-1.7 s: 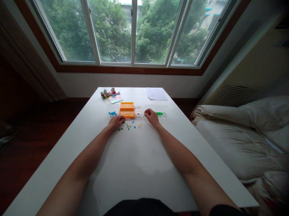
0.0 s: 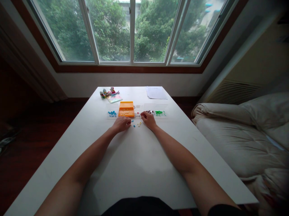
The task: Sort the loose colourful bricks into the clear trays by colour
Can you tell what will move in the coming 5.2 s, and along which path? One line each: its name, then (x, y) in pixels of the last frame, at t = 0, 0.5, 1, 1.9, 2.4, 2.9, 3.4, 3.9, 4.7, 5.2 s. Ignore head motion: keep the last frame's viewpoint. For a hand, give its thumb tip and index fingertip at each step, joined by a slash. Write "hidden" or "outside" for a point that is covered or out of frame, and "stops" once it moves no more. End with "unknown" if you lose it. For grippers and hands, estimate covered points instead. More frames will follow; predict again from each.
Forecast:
small orange brick: hidden (131, 121) (126, 112) hidden hidden hidden hidden hidden hidden hidden
small dark brick: (128, 128) (128, 128) (128, 128) (128, 128) (128, 128) (128, 128) (128, 128) (135, 120) (145, 112) hidden
left hand: (130, 125)/(130, 125) (130, 121)/(131, 122) (125, 114)/(127, 112) (131, 121)/(132, 120) (127, 116)/(128, 116) (113, 111)/(113, 111) (116, 113)/(116, 113) (123, 118)/(123, 119) (123, 121)/(124, 121) (125, 121)/(127, 121)
right hand: (143, 117)/(141, 116) (143, 117)/(141, 116) (142, 117)/(141, 116) (142, 117)/(140, 117) (142, 117)/(141, 117) (131, 126)/(129, 125) (129, 130)/(129, 129) (136, 120)/(136, 120) (148, 112)/(146, 113) (132, 125)/(130, 123)

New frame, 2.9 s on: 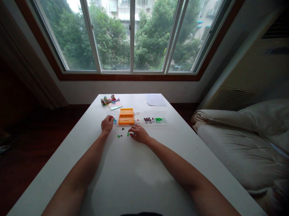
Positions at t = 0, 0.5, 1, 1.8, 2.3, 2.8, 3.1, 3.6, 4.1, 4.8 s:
small dark brick: (128, 136) (128, 136) (135, 127) (145, 120) hidden hidden hidden hidden hidden hidden
left hand: (113, 118)/(113, 118) (116, 120)/(116, 120) (123, 126)/(123, 126) (123, 128)/(124, 128) (125, 129)/(127, 128) stops
right hand: (131, 134)/(129, 133) (129, 138)/(129, 136) (136, 128)/(135, 127) (147, 119)/(146, 120) (132, 132)/(130, 130) (132, 132)/(129, 131) (131, 135)/(128, 131) (132, 133)/(129, 130) (155, 116)/(152, 114) (171, 117)/(167, 117)

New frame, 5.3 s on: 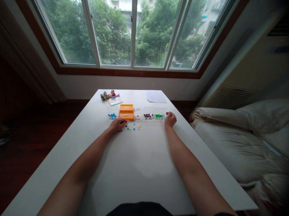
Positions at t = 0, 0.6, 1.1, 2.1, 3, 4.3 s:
left hand: (125, 123)/(127, 123) (122, 118)/(124, 118) stops
right hand: (171, 113)/(167, 114) (136, 120)/(135, 122) (121, 142)/(117, 136) (125, 136)/(122, 134) stops

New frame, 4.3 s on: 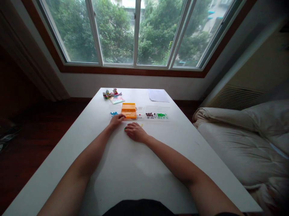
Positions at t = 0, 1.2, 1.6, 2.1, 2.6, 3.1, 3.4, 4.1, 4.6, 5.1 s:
small green brick: (123, 131) (123, 131) (125, 133) (124, 133) (125, 134) (126, 131) (133, 121) hidden hidden hidden
left hand: (124, 118)/(126, 118) (124, 118)/(126, 118) (124, 118)/(126, 118) (124, 118)/(126, 118) (124, 118)/(126, 118) (124, 118)/(126, 118) (124, 118)/(126, 118) (124, 118)/(125, 118) (125, 119)/(126, 119) (127, 124)/(130, 124)
right hand: (128, 134)/(125, 132) (128, 134)/(125, 132) (127, 136)/(125, 135) (128, 134)/(127, 133) (126, 135)/(126, 135) (129, 133)/(127, 133) (136, 123)/(133, 123) unknown

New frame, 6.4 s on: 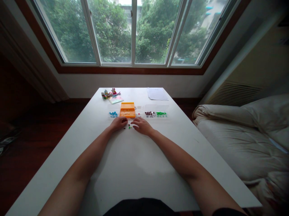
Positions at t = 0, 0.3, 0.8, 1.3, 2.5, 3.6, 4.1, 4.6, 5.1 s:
dark brown square brick: (129, 125) (129, 125) (131, 124) (134, 122) (154, 110) hidden hidden hidden hidden
small blue brick: hidden hidden hidden hidden (135, 121) (121, 115) (114, 112) hidden hidden
left hand: (127, 122)/(127, 123) (127, 121)/(127, 122) (127, 121)/(127, 122) (127, 122)/(127, 122) (131, 125)/(135, 122) (122, 116)/(122, 115) (114, 113)/(114, 112) (115, 113)/(115, 112) (117, 114)/(118, 113)
right hand: (134, 127)/(131, 125) (133, 128)/(130, 126) (134, 126)/(131, 125) (136, 124)/(135, 124) (156, 111)/(154, 110) (157, 112)/(155, 110) (141, 119)/(138, 119) (127, 133)/(124, 132) (127, 132)/(124, 131)

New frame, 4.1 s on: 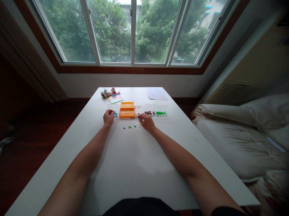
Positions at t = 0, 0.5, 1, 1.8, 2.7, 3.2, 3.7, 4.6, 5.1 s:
small dark brown brick: (124, 128) (124, 128) (125, 128) (150, 109) hidden hidden hidden hidden hidden
small blue brick: (135, 127) (135, 127) (135, 127) (135, 127) (135, 127) (135, 125) (124, 115) (113, 111) hidden
left hand: (114, 112)/(114, 112) (114, 113)/(115, 112) (117, 114)/(118, 113) (119, 116)/(120, 114) (132, 123)/(133, 123) (134, 126)/(135, 126) (125, 116)/(125, 116) (113, 111)/(113, 110) (114, 113)/(115, 111)
right hand: (140, 119)/(137, 118) (127, 133)/(123, 131) (127, 132)/(124, 130) (151, 111)/(149, 109) (142, 117)/(141, 118) (143, 116)/(141, 117) (132, 127)/(129, 124) (133, 127)/(132, 126) (135, 124)/(134, 123)

